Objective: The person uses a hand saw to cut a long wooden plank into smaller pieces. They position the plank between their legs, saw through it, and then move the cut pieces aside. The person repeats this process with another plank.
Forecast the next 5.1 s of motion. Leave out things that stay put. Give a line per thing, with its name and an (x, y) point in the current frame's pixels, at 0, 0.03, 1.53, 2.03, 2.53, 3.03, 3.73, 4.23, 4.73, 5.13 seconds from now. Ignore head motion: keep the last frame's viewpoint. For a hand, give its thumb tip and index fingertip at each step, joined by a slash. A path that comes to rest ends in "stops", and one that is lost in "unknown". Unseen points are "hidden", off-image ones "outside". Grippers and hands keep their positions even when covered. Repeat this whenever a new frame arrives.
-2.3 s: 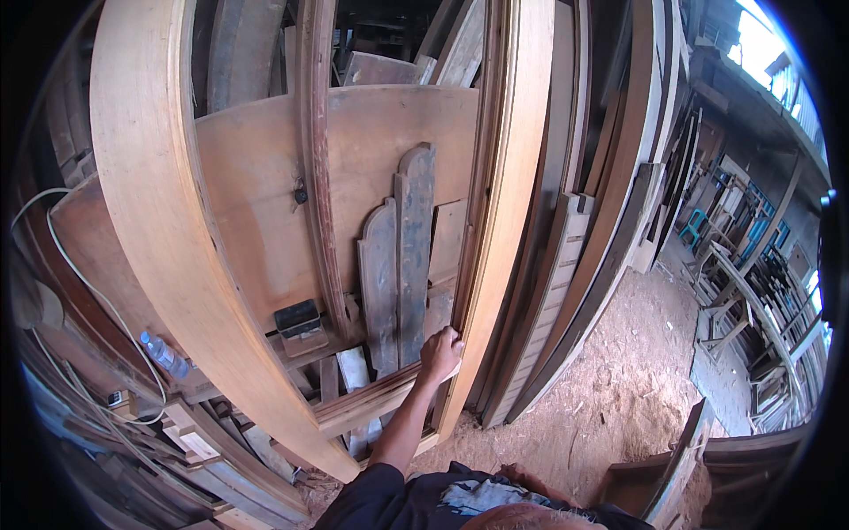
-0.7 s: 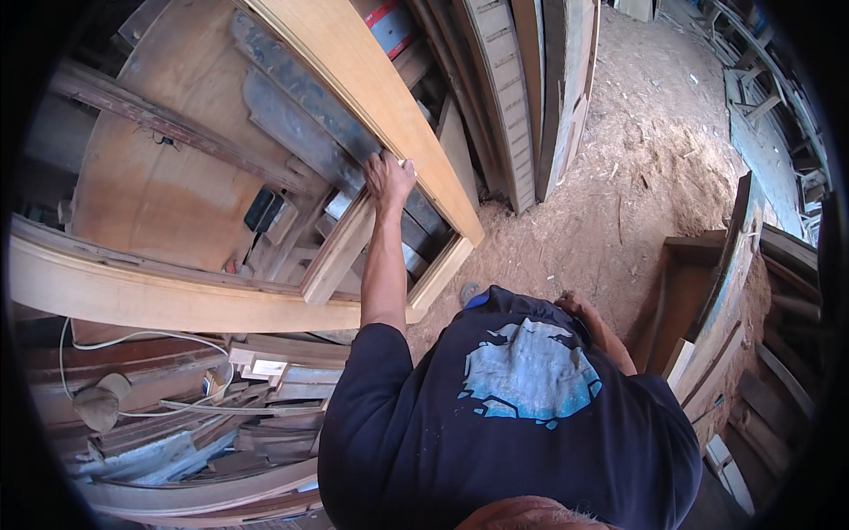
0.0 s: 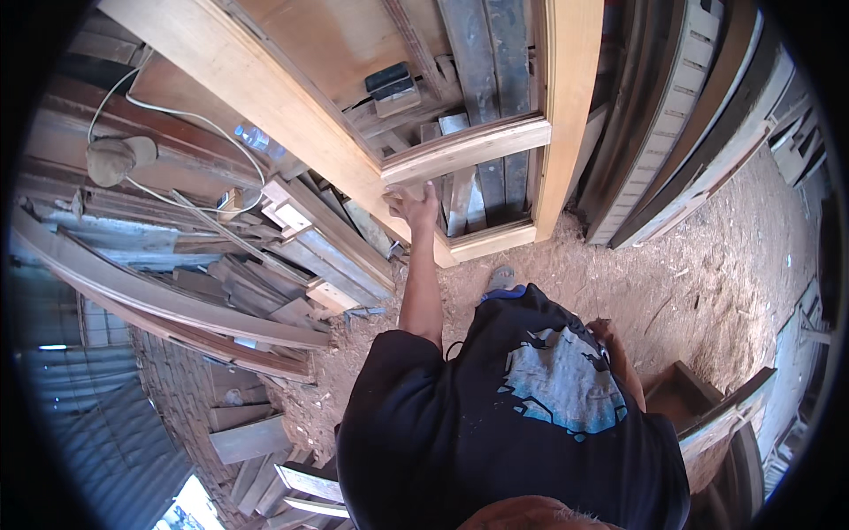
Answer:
light wooden door frame: (467, 152) (467, 152) (467, 152) (467, 152) (467, 152) (466, 153) (482, 195) (486, 210) (483, 195) (474, 168)
hand saw with dark handle: (597, 337) (598, 332) (581, 328) (582, 383) (600, 288) (578, 232) (582, 317) (582, 297) (584, 325) (575, 315)
left hand: (430, 184)/(387, 184) (427, 186)/(386, 185) (497, 187)/(482, 169) (531, 127)/(513, 99) (318, 108)/(242, 124) (330, 115)/(252, 133) (328, 189)/(241, 214) (334, 206)/(244, 239) (328, 182)/(241, 210) (330, 138)/(247, 158)
right hand: (584, 333)/(585, 329) (585, 325)/(585, 324) (569, 326)/(567, 321) (575, 370)/(578, 366) (599, 262)/(596, 276) (579, 206)/(573, 211) (572, 300)/(573, 307) (567, 277)/(567, 281) (574, 306)/(573, 312) (567, 293)/(565, 299)

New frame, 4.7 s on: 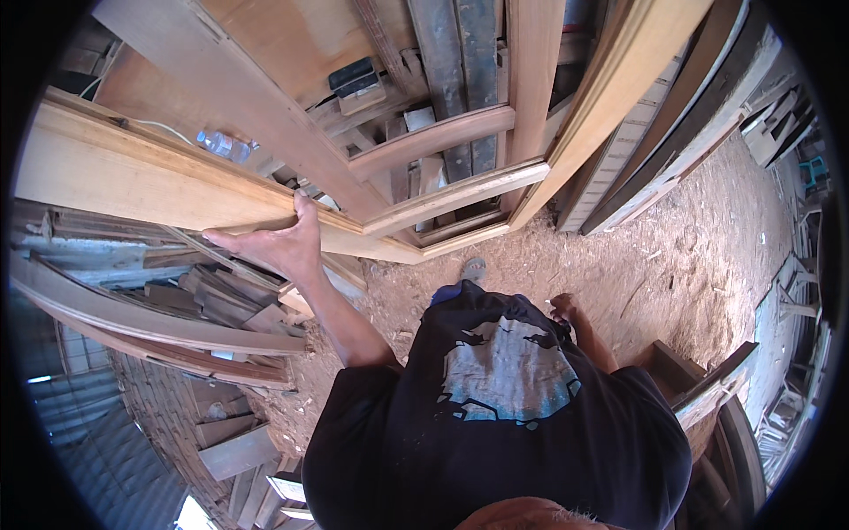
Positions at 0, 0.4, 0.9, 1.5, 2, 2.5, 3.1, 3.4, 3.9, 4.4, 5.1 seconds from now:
light wooden door frame: (458, 199) (447, 171) (460, 146) (443, 173) (439, 158) (443, 165) (439, 147) (431, 149) outside stops
hand saw with dark handle: (561, 318) (551, 309) (563, 333) (545, 283) hidden hidden (545, 286) (552, 305) (560, 337) (573, 364) hidden
left hand: (296, 195)/(206, 233) (295, 147)/(208, 174) (303, 117)/(222, 131) (302, 158)/(218, 179) (294, 135)/(212, 153) (302, 147)/(220, 167) (295, 122)/(220, 140) (295, 117)/(219, 142) (335, 119)/(276, 116) (576, 318)/(589, 296) (619, 377)/(629, 385)
right hand: (550, 300)/(549, 305) (542, 288)/(541, 294) (542, 310)/(544, 307) (536, 268)/(536, 275) (532, 278)/(539, 276) (535, 288)/(539, 283) (530, 273)/(533, 278) (543, 290)/(546, 293) (559, 314)/(554, 316) (578, 359)/(575, 355) (518, 393)/(507, 391)

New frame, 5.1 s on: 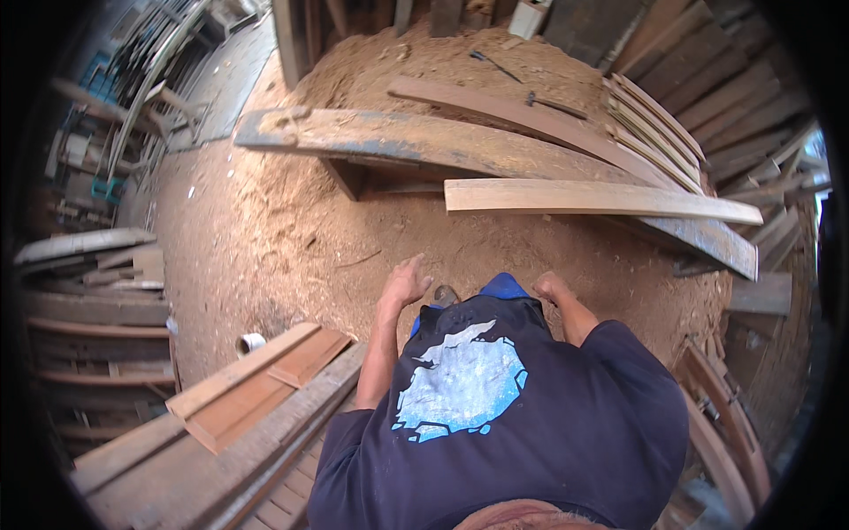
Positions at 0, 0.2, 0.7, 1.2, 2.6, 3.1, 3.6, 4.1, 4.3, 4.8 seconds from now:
hand saw with dark handle: hidden hidden hidden hidden (614, 152) (590, 156) (585, 150) (544, 152) (533, 167) (540, 172)
long pale wooden plank: (610, 199) (610, 199) (634, 198) (638, 204) (602, 222) (617, 219) (625, 214) (595, 242) (612, 237) (602, 254)
left hand: (429, 282)/(418, 256) (429, 264)/(421, 230) (471, 224)/(469, 185) (481, 220)/(477, 194) (484, 234)/(481, 209) (496, 232)/(487, 214) (497, 231)/(488, 212) (500, 251)/(490, 232) (499, 255)/(488, 236) (509, 249)/(498, 239)
right hand: (529, 288)/(536, 292) (518, 299)/(521, 304) (528, 313)/(534, 319) (531, 305)/(531, 304) (636, 171)/(639, 170) (606, 168)/(605, 169) (596, 158)/(600, 156) (568, 152)/(570, 157) (550, 157)/(552, 164) (560, 167)/(558, 174)

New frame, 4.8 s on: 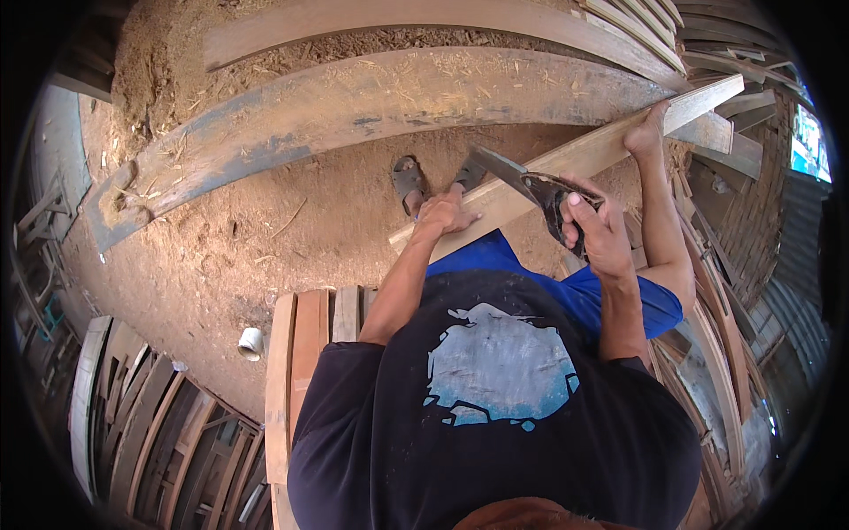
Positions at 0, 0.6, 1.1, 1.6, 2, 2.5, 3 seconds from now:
hand saw with dark handle: (533, 187) (527, 183) (518, 187) (520, 187) (515, 189) (511, 190) (506, 193)
left hand: (477, 216)/(455, 194) (478, 228)/(469, 201) (477, 227)/(476, 200) stops
right hand: (571, 194)/(559, 182) (563, 190)/(554, 180) (552, 191)/(545, 186) (544, 191)/(539, 184) (539, 191)/(536, 184) (531, 193)/(529, 185) (524, 197)/(521, 184)

